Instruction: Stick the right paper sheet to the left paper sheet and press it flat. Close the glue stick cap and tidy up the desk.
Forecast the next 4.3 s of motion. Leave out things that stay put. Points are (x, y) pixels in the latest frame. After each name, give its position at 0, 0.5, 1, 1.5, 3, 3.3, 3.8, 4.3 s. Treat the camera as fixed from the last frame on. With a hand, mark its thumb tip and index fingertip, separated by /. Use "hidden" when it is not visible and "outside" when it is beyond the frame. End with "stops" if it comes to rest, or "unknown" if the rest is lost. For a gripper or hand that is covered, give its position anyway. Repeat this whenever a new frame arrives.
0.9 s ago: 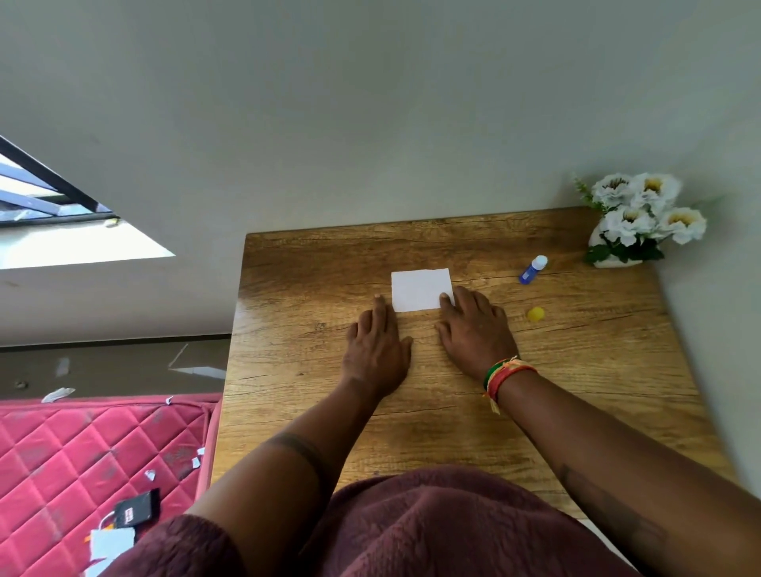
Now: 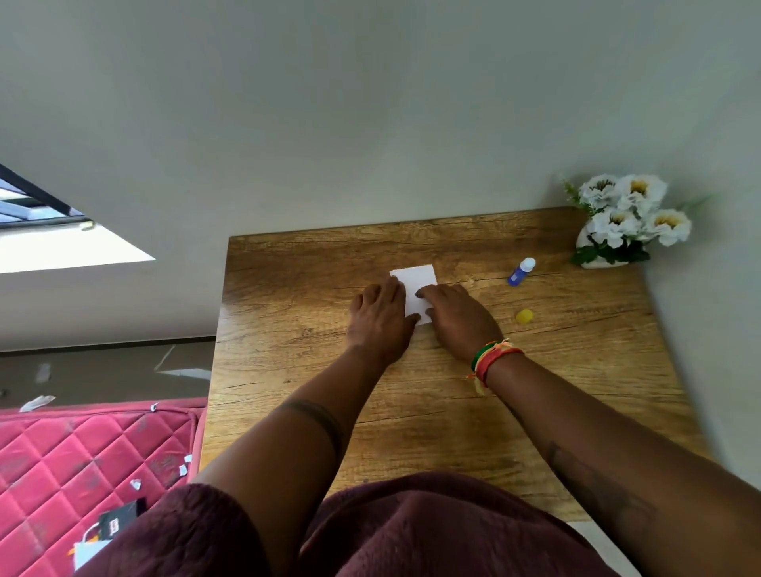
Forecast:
blue glue stick: (521, 272) (521, 272) (521, 272) (521, 272) (521, 272) (527, 274) (501, 257) (471, 262)
left hand: (416, 314)/(398, 284) (419, 318)/(403, 278) (402, 315)/(405, 291) (394, 329)/(412, 295) (522, 294)/(512, 274) (539, 279)/(526, 265) (513, 260)/(504, 257) (475, 263)/(469, 276)
right hand: (430, 311)/(421, 297) (430, 304)/(431, 268) (446, 307)/(442, 279) (429, 330)/(423, 301) (523, 321)/(545, 299) (536, 317)/(556, 292) (500, 283)/(489, 280) (476, 293)/(459, 279)

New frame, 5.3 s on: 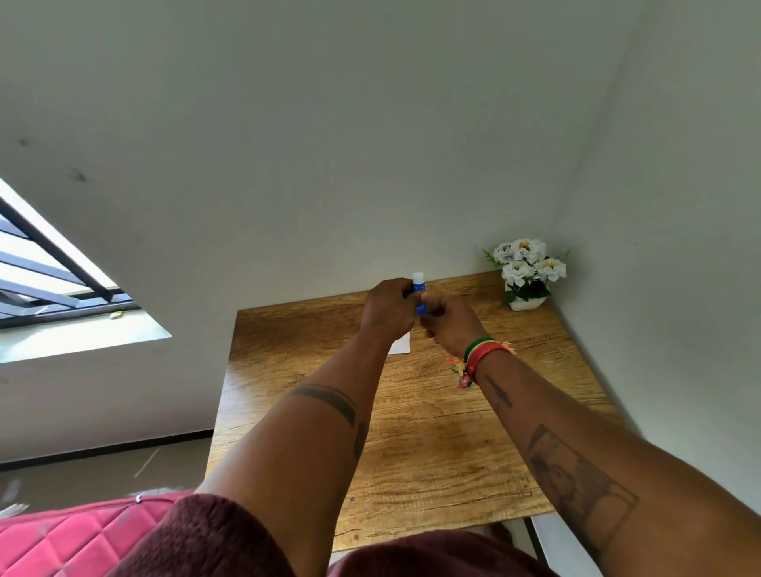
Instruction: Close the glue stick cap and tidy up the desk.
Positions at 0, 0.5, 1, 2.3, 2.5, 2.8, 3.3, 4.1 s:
blue glue stick: (420, 293) (418, 294) (405, 295) (415, 324) (413, 322) (413, 321) (418, 324) (439, 309)
yellow glue stick cap: hidden hidden hidden (429, 313) (423, 311) (417, 311) (418, 305) (439, 299)
left hand: (422, 289)/(416, 293) (415, 292)/(413, 296) (403, 292)/(401, 298) (413, 329)/(413, 332) (412, 327)/(412, 330) (412, 325)/(411, 329) (421, 316)/(423, 323) (438, 312)/(435, 302)
right hand: (420, 317)/(419, 318) (412, 315)/(415, 318) (406, 316)/(401, 305) (433, 314)/(425, 309) (428, 311)/(421, 307) (426, 308)/(416, 301) (413, 345)/(417, 289) (438, 316)/(434, 306)

